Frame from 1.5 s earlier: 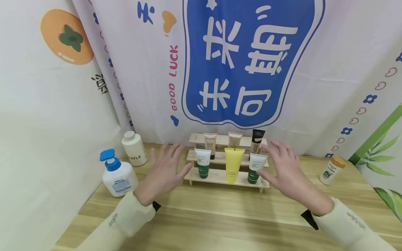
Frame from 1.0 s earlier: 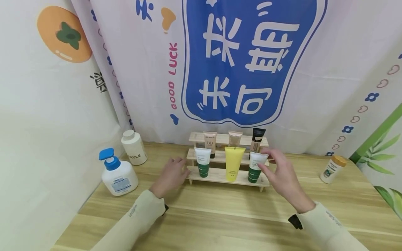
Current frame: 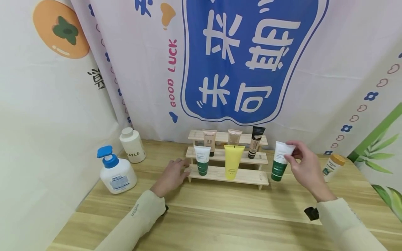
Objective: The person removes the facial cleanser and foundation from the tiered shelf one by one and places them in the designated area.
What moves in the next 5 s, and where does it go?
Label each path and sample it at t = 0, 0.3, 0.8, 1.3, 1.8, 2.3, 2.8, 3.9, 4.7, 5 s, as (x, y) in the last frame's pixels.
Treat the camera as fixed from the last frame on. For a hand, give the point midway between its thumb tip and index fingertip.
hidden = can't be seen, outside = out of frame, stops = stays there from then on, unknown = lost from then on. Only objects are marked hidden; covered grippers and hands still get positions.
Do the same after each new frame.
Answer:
white and green cleanser tube: (281, 161) (280, 168) (274, 173) (274, 174) stops
yellow cleanser tube: (232, 162) (232, 162) (232, 162) (232, 162) (232, 162) (232, 162) (232, 163) (259, 158) (292, 168) (293, 172)
right hand: (279, 150) (276, 154) (268, 159) (269, 163) (273, 152) (246, 153) (232, 154) (262, 148) (291, 152) (289, 156)

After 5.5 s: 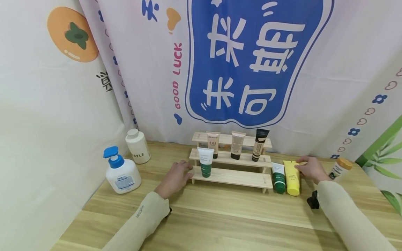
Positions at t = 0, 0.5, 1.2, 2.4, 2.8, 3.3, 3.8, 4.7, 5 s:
white and green cleanser tube: (206, 162) (206, 162) (206, 162) (206, 162) (208, 164) (223, 163) (255, 160) (308, 179) (306, 182)
right hand: (290, 164) (289, 165) (273, 142) (205, 156) (207, 158) (221, 155) (257, 150) (305, 162) (302, 166)

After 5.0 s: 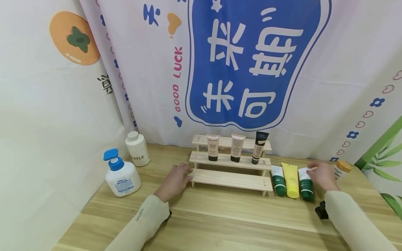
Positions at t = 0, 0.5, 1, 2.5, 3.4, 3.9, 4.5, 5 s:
black and beige foundation tube: (259, 148) (259, 148) (259, 148) (259, 148) (294, 198) (291, 225) (287, 223) (287, 222)
right hand: (302, 169) (301, 174) (299, 169) (255, 137) (282, 179) (276, 204) stops

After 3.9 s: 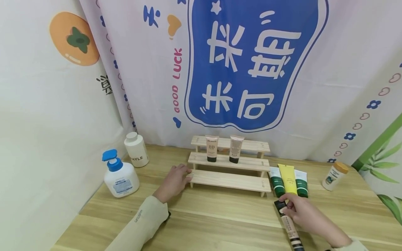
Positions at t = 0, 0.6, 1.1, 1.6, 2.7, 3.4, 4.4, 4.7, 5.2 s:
beige tube with black cap: (236, 149) (236, 149) (236, 149) (236, 149) (235, 149) (256, 155) (311, 226) (306, 227) (298, 221)
right hand: (275, 205) (276, 205) (276, 205) (266, 184) (231, 142) (253, 148) (298, 209) (294, 209) (291, 206)

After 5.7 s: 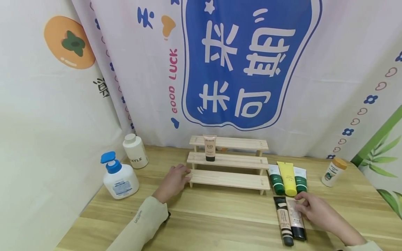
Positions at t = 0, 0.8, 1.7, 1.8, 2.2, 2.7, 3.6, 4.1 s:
beige tube with black cap: (296, 218) (289, 225) stops
pink BB cream tube: (210, 149) (210, 149) (210, 149) (210, 149) (211, 149) (232, 150) (295, 172) (323, 219)
right hand: (288, 203) (256, 174) (209, 141) (207, 141) (206, 143) (227, 141) (290, 160) (311, 199)

